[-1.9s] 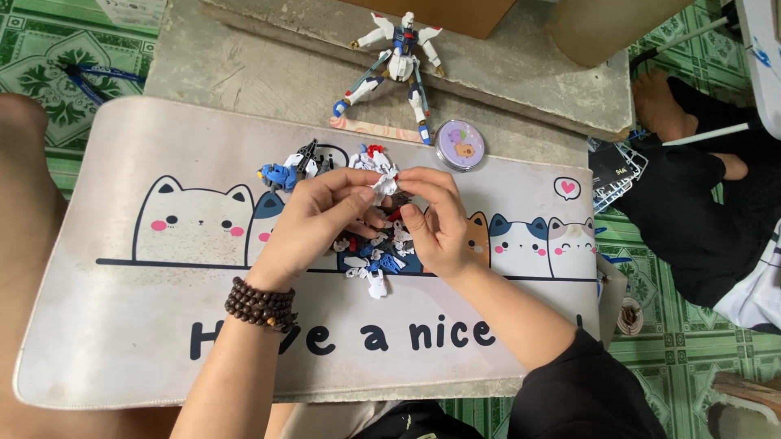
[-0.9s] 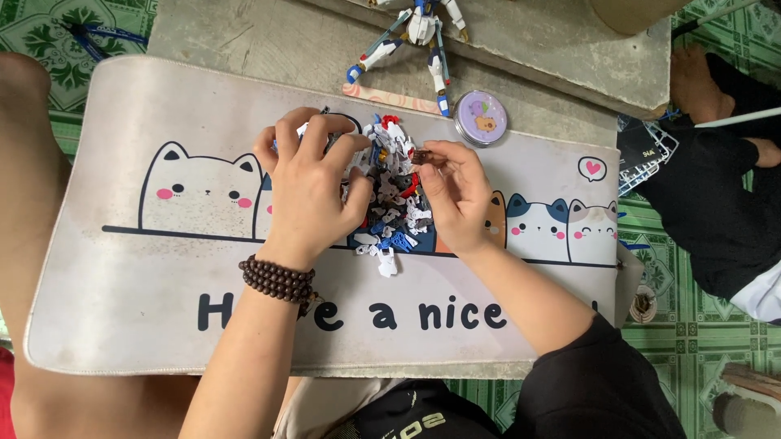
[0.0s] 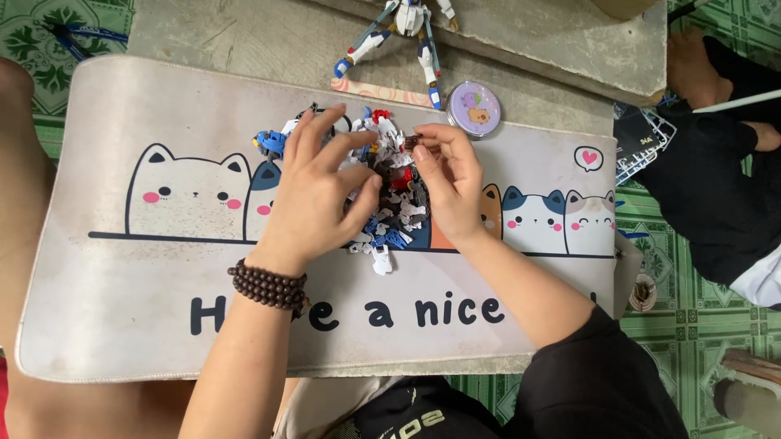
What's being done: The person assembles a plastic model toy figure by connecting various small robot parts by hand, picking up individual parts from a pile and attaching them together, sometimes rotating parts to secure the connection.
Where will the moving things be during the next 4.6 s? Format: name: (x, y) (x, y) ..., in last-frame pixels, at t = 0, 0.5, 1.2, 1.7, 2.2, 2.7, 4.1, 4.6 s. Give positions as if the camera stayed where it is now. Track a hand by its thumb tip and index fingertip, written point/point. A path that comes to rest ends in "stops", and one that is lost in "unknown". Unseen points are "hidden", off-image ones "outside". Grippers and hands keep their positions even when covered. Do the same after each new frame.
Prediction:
small dark brown joint piece: (411, 141) (412, 140) (402, 139) (408, 134) (409, 135) (408, 140) (385, 167) (389, 168)
left hand: (377, 179)/(371, 183) (347, 146)/(355, 146) (307, 137)/(322, 164) (323, 142)/(334, 142) (341, 148)/(335, 135) (344, 168)/(358, 147) (378, 161)/(389, 164) (393, 175)/(396, 154)
right hand: (418, 152)/(419, 129) (420, 152)/(419, 129) (407, 156)/(409, 133) (413, 148)/(415, 126) (413, 151)/(414, 127) (411, 152)/(409, 131) (398, 165)/(393, 160) (403, 163)/(398, 155)

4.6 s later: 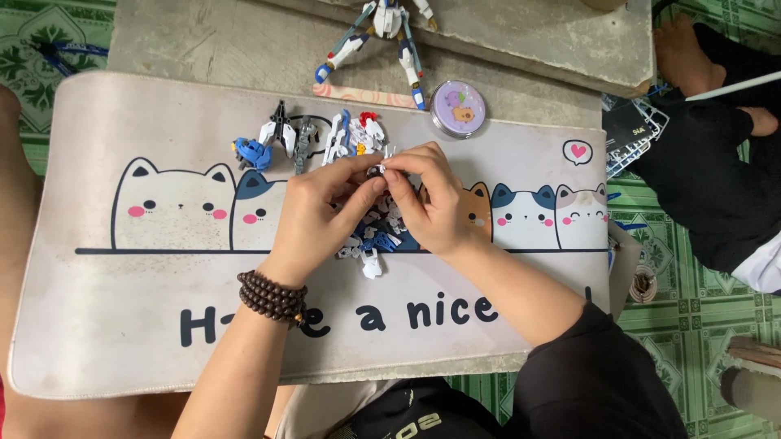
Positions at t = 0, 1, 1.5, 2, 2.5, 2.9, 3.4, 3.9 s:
small dark brown joint piece: (375, 173) (308, 187) (308, 187) hidden hidden hidden hidden hidden
small white armor shell: (387, 159) (406, 142) (412, 146) (397, 160) (383, 167) (382, 170) (388, 164) (379, 165)
left hand: (378, 180)/(381, 159) (390, 220)/(392, 225) (394, 252)/(392, 237) (391, 186)/(387, 169) (385, 182)/(373, 162) (386, 186)/(372, 171) (369, 172)/(374, 157) (366, 179)/(373, 158)
right hand: (388, 168)/(382, 160) (409, 148)/(409, 130) (416, 151)/(417, 135) (410, 162)/(404, 142) (383, 179)/(384, 163) (384, 180)/(384, 170) (389, 176)/(382, 155) (388, 172)/(377, 160)

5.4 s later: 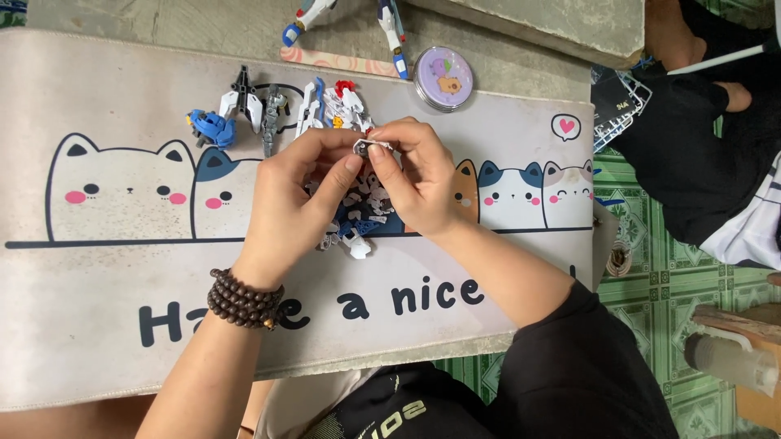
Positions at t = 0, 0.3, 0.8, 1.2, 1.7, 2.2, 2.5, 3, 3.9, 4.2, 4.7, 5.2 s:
small white armor shell: (372, 144) (367, 138) (356, 144) (355, 146) (367, 149) (374, 161) (377, 169) (370, 150) (365, 174) (361, 180) (370, 168) (368, 156)
left hand: (355, 155)/(362, 138) (352, 155)/(358, 137) (350, 156)/(356, 141) (348, 157)/(355, 142) (347, 148)/(357, 143) (361, 164)/(363, 161) (365, 168)/(366, 173) (350, 151)/(357, 140) (357, 178)/(354, 152) (359, 188)/(352, 165) (350, 174)/(351, 147) (351, 169)/(343, 143)
right hand: (373, 146)/(370, 136) (370, 142)/(359, 130) (371, 144)/(355, 136) (369, 148)/(361, 141) (372, 152)/(362, 136) (379, 160)/(368, 146) (381, 164)/(370, 153) (377, 163)/(369, 137) (347, 188)/(359, 148) (346, 197)/(354, 161) (350, 189)/(363, 142) (367, 162)/(359, 135)

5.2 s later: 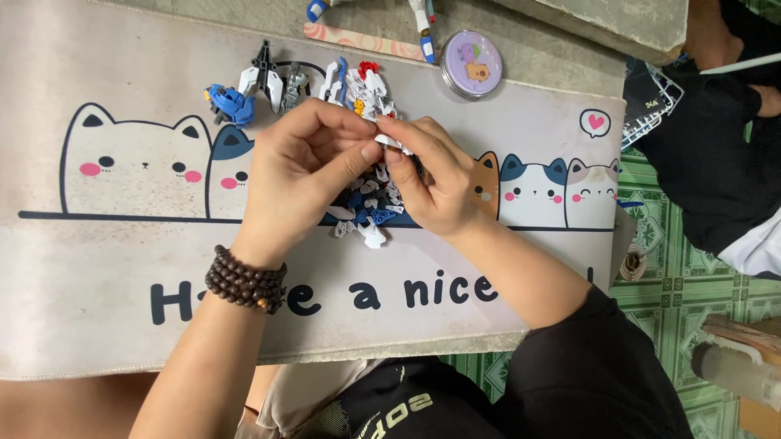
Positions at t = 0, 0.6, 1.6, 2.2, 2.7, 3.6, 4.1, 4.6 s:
small white armor shell: (390, 143) (402, 135) (426, 96) (424, 73) (417, 73) (403, 95) (388, 108) (371, 128)
small dark inner joint piece: hidden (393, 132) (422, 94) (424, 69) (414, 71) (402, 94) (385, 106) (381, 116)
left hand: (372, 155)/(366, 128) (361, 164)/(383, 130) (327, 190)/(347, 200) (336, 163)/(369, 132) (289, 144)/(324, 137) (338, 134)/(349, 134) (352, 138)/(366, 128) (354, 141)/(327, 95)
right hand: (388, 149)/(383, 121) (395, 142)/(394, 129) (425, 106)/(420, 80) (433, 100)/(433, 57) (422, 103)/(426, 60) (422, 100)/(409, 75) (405, 113)/(388, 93) (383, 145)/(378, 125)

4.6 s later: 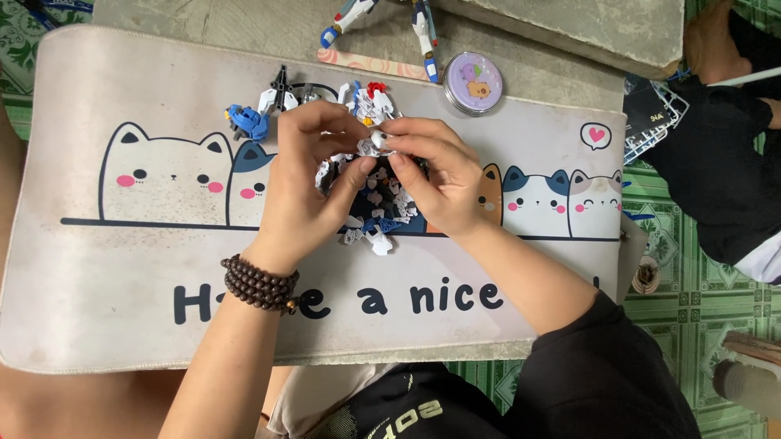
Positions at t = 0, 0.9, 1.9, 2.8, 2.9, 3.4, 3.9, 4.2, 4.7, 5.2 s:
small white armor shell: (381, 139) (389, 145) (383, 140) (390, 137) (394, 140) (395, 135) (394, 143) (403, 132) (392, 147) (391, 146)
small dark inner joint piece: (389, 128) (381, 146) (378, 138) (387, 133) (392, 136) (394, 129) (391, 140) (401, 128) (392, 142) (391, 145)
white rounded armor cover: (367, 148) (375, 146) (373, 141) (374, 134) (365, 125) (349, 126) (382, 159) (390, 148) (374, 131) (379, 136)
left hand: (365, 151)/(341, 110) (376, 156)/(355, 103) (378, 149)/(357, 103) (375, 147)/(373, 112) (365, 142)/(363, 109) (347, 138)/(346, 103) (364, 148)/(365, 144) (375, 150)/(386, 140) (366, 143)/(377, 135) (382, 151)/(376, 137)
right hand: (392, 155)/(387, 137) (386, 159)/(388, 127) (379, 166)/(386, 126) (384, 161)/(394, 108) (386, 159)/(393, 111) (385, 163)/(396, 109) (382, 168)/(393, 122) (389, 161)/(402, 110) (380, 165)/(394, 116) (379, 165)/(387, 115)

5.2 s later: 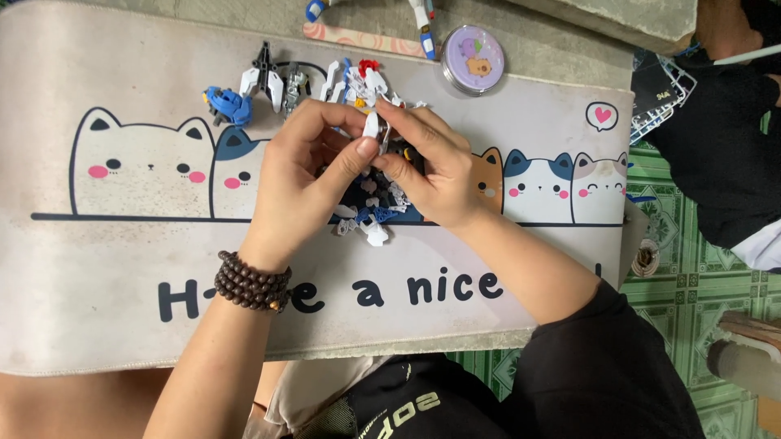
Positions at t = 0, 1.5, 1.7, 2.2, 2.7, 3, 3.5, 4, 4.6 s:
small white armor shell: (383, 137) (435, 89) (443, 81) (457, 77) (453, 78) (446, 79) (433, 86) (438, 84) (412, 99)
small dark inner joint piece: (383, 135) (436, 83) (446, 77) (459, 72) (456, 71) (449, 73) (434, 81) (439, 78) (413, 94)
white rounded armor cover: (371, 126) (428, 98) (436, 91) (447, 86) (445, 87) (438, 89) (426, 96) (432, 94) (407, 110)
left hand: (374, 141)/(368, 127) (350, 178)/(373, 160) (344, 202)/(371, 203) (346, 190)/(384, 162) (324, 155)/(352, 118) (363, 169)/(385, 136) (363, 167)/(376, 142) (335, 160)/(357, 138) (298, 148)/(291, 64)
right hand: (371, 156)/(379, 103) (441, 106)/(431, 64) (444, 100)/(443, 53) (458, 93)/(455, 51) (456, 94)/(454, 52) (449, 94)/(446, 53) (440, 98)/(431, 60) (445, 96)/(435, 57) (417, 112)/(404, 77)

